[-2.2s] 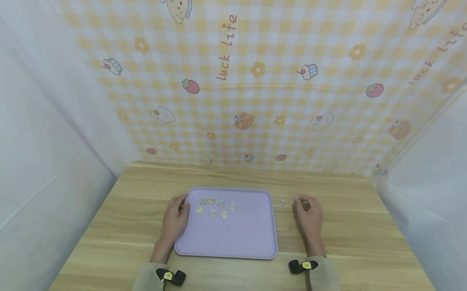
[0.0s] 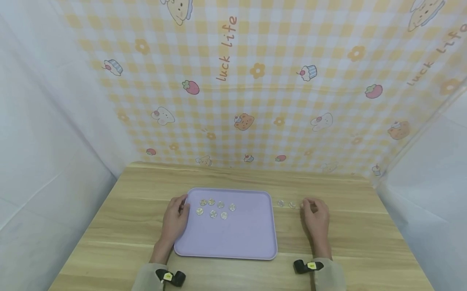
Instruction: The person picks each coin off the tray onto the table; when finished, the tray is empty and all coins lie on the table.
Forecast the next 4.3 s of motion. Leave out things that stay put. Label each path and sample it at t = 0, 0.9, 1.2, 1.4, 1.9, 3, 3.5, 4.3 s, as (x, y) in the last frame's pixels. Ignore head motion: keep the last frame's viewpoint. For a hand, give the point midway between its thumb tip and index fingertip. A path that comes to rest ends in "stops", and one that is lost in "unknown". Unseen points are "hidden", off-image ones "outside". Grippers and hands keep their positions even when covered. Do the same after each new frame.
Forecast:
right hand: (304, 201) (290, 200) (278, 200) (267, 202) (255, 202) (229, 209) stops

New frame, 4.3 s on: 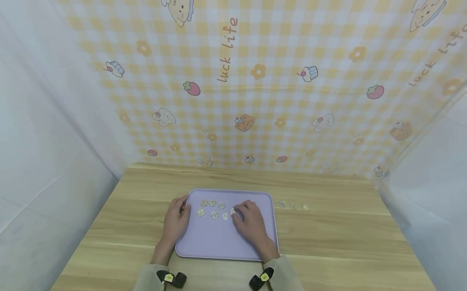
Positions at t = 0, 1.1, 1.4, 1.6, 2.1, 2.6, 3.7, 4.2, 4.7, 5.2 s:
gold coin: (233, 211) (233, 213) (234, 214) (234, 214) (234, 214) (237, 216) (246, 214) stops
right hand: (231, 213) (230, 215) (231, 216) (232, 216) (233, 216) (235, 220) (243, 218) (240, 220) stops

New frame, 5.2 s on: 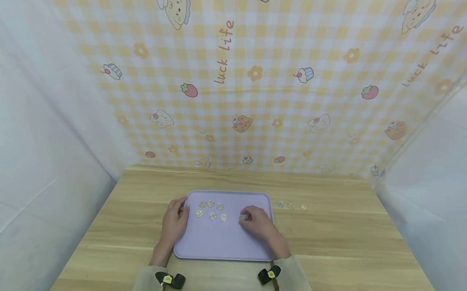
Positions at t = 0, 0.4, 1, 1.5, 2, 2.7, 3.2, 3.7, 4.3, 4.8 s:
gold coin: (243, 217) (244, 217) (244, 217) (244, 218) (246, 217) (257, 205) (269, 203) (283, 200) (291, 200) (302, 201)
right hand: (238, 221) (238, 220) (240, 220) (241, 221) (242, 218) (253, 206) (264, 204) (277, 202) (287, 200) (299, 200)

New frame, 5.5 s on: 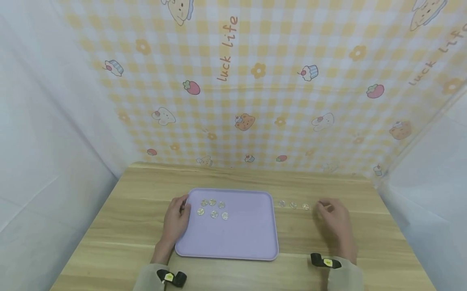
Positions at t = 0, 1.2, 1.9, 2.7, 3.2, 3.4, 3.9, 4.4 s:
right hand: (317, 204) (313, 210) (315, 209) (315, 208) (317, 207) (319, 205) (315, 199) (303, 198)

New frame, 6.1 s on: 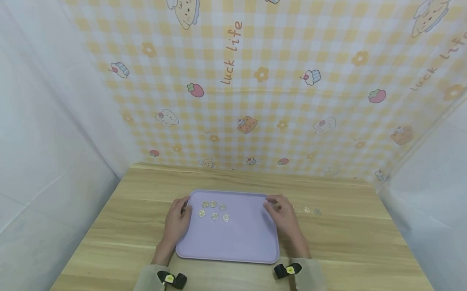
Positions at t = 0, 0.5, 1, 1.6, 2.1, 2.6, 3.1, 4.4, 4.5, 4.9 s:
right hand: (263, 203) (257, 204) (251, 205) (239, 209) (230, 214) (221, 219) (219, 221) (225, 223) stops

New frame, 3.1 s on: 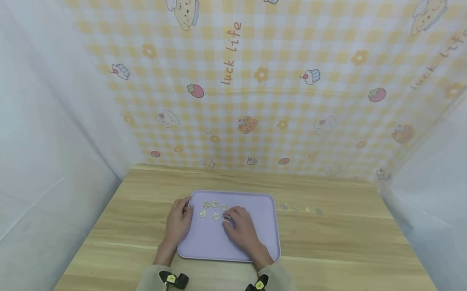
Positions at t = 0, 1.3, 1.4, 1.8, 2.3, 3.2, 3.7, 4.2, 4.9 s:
gold coin: (227, 218) (228, 220) (228, 220) (229, 222) (231, 220) (232, 221) (235, 221) (238, 219) (250, 209)
right hand: (220, 221) (226, 223) (226, 223) (227, 225) (227, 223) (226, 225) (228, 225) (231, 223) (246, 212)

